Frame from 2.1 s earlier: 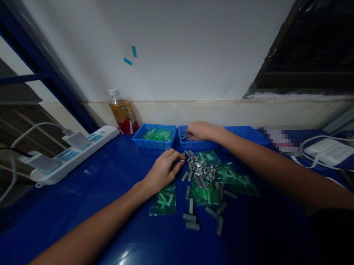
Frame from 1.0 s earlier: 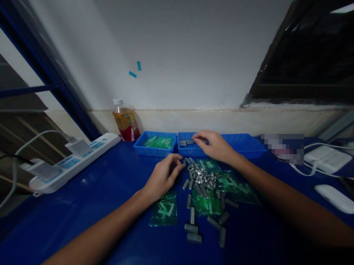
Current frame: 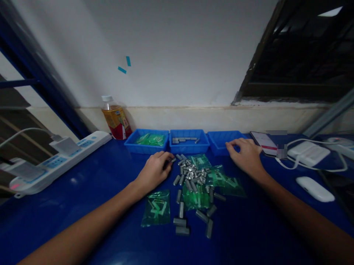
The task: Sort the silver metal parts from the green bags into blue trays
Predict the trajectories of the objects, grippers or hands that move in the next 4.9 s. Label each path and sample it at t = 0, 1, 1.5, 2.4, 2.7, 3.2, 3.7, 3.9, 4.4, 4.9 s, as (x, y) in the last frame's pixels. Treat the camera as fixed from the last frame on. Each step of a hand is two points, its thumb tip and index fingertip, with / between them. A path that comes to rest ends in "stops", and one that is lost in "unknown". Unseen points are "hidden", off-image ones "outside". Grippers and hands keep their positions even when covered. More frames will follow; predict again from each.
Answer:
silver hex standoff: (173, 160) (194, 176) (194, 178) (196, 137) hidden hidden hidden hidden hidden hidden
silver hex standoff: hidden hidden hidden hidden hidden hidden (179, 160) (184, 169) (186, 169) (194, 143)
left hand: (172, 164)/(175, 160) (190, 174)/(189, 178) (189, 176)/(189, 177) (177, 164)/(178, 164) (177, 166)/(178, 163) (176, 167)/(177, 167) (175, 161)/(175, 164) (181, 167)/(181, 172) (182, 173)/(183, 171) (184, 175)/(183, 175)
right hand: (228, 144)/(229, 149) (195, 181)/(194, 176) (195, 182)/(194, 175) (198, 139)/(198, 139) (189, 145)/(189, 143) (184, 146)/(186, 141) (182, 147)/(184, 144) (187, 173)/(187, 170) (188, 174)/(186, 171) (196, 146)/(197, 146)

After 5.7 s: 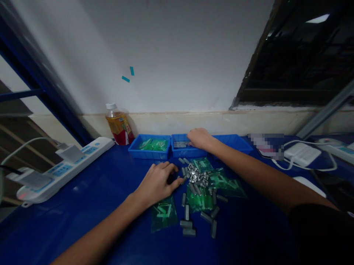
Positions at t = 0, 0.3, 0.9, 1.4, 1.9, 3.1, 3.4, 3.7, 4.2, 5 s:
small silver screw: hidden hidden (198, 182) (224, 145) hidden hidden hidden hidden hidden hidden
silver hex standoff: hidden hidden hidden (183, 178) (197, 181) (193, 139) hidden hidden hidden hidden
silver hex standoff: hidden hidden hidden hidden hidden (185, 171) (187, 170) (186, 168) (190, 143) hidden
left hand: (182, 179)/(179, 174) (176, 179)/(175, 177) (198, 177)/(196, 171) (181, 179)/(181, 178) (193, 177)/(194, 183) (184, 173)/(183, 177) (184, 169)/(184, 176) (185, 167)/(186, 171) (183, 176)/(184, 173) (188, 165)/(187, 162)
right hand: (189, 144)/(191, 140) (197, 159)/(202, 161) (200, 185)/(197, 183) (226, 145)/(228, 147) (199, 185)/(196, 181) (194, 142)/(194, 144) (187, 173)/(187, 174) (189, 166)/(186, 166) (192, 146)/(192, 146) (193, 161)/(192, 160)

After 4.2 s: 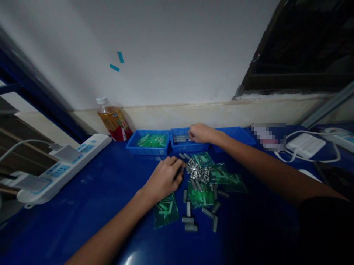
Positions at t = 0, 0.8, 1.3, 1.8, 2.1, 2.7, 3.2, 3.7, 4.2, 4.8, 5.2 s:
silver hex standoff: hidden (189, 159) (195, 137) hidden hidden hidden hidden hidden hidden hidden hidden
silver hex standoff: hidden hidden hidden hidden hidden (186, 160) (196, 139) hidden hidden hidden hidden
silver hex standoff: hidden hidden hidden hidden hidden hidden hidden (182, 160) (184, 159) (184, 160) (191, 166)
left hand: (183, 173)/(185, 169) (188, 164)/(187, 159) (185, 174)/(185, 170) (180, 170)/(184, 169) (180, 171)/(182, 169) (182, 162)/(183, 162) (187, 154)/(188, 149) (179, 163)/(183, 158) (181, 161)/(183, 160) (181, 161)/(183, 161) (186, 165)/(189, 168)
right hand: (192, 140)/(192, 141) (193, 159)/(193, 157) (195, 135)/(196, 134) (195, 141)/(198, 134) (201, 135)/(199, 134) (191, 148)/(192, 144) (200, 142)/(199, 140) (198, 137)/(196, 138) (199, 136)/(198, 138) (196, 152)/(191, 151) (193, 170)/(191, 167)

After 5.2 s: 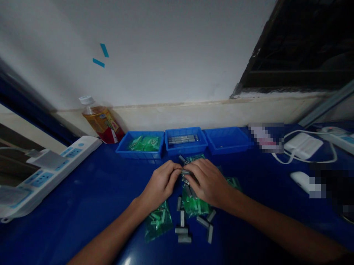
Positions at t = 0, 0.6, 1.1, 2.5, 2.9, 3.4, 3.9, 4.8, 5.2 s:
small silver screw: hidden hidden hidden hidden (192, 177) (192, 179) (198, 176) (226, 142) hidden
left hand: (180, 171)/(183, 173) (181, 175)/(184, 176) (180, 172)/(176, 185) (179, 170)/(181, 172) (190, 177)/(191, 177) (189, 183)/(193, 180) (185, 179)/(187, 181) (177, 169)/(180, 165) (191, 176)/(191, 175)
right hand: (187, 177)/(185, 173) (188, 178)/(188, 172) (187, 180)/(186, 176) (192, 170)/(192, 168) (196, 180)/(192, 178) (195, 181)/(195, 181) (202, 176)/(200, 172) (227, 145)/(226, 144) (201, 178)/(196, 176)

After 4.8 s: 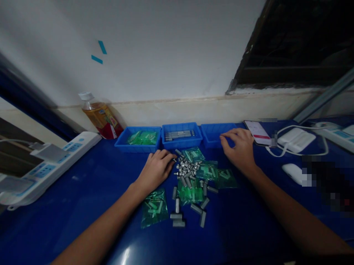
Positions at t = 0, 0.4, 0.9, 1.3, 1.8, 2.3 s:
small silver screw: hidden (188, 165) (190, 170) (187, 169) (218, 136) hidden
left hand: (173, 162)/(176, 158) (185, 166)/(186, 166) (187, 170)/(190, 168) (186, 172)/(189, 170) (177, 158)/(183, 156) (178, 159)/(181, 155)
right hand: (221, 138)/(221, 138) (194, 168)/(190, 166) (195, 171)/(192, 171) (192, 173)/(189, 168) (219, 136)/(220, 137) (205, 150)/(205, 148)

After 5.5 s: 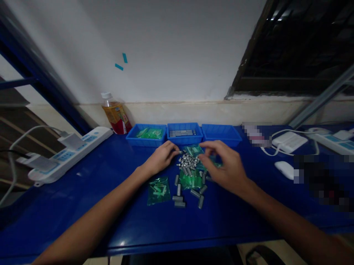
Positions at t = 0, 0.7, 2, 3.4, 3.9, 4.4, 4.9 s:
small silver screw: hidden hidden hidden hidden (184, 156) (187, 156) (211, 136)
left hand: (179, 152)/(179, 154) (179, 155)/(185, 151) (182, 154)/(188, 148) (179, 161)/(181, 161) (187, 157)/(186, 153) (186, 156)/(186, 157) (180, 168)/(180, 165)
right hand: (198, 155)/(198, 146) (184, 132)/(183, 132) (210, 135)/(212, 138) (218, 134)/(218, 134) (187, 162)/(185, 159) (190, 157)/(188, 156) (212, 137)/(215, 137)

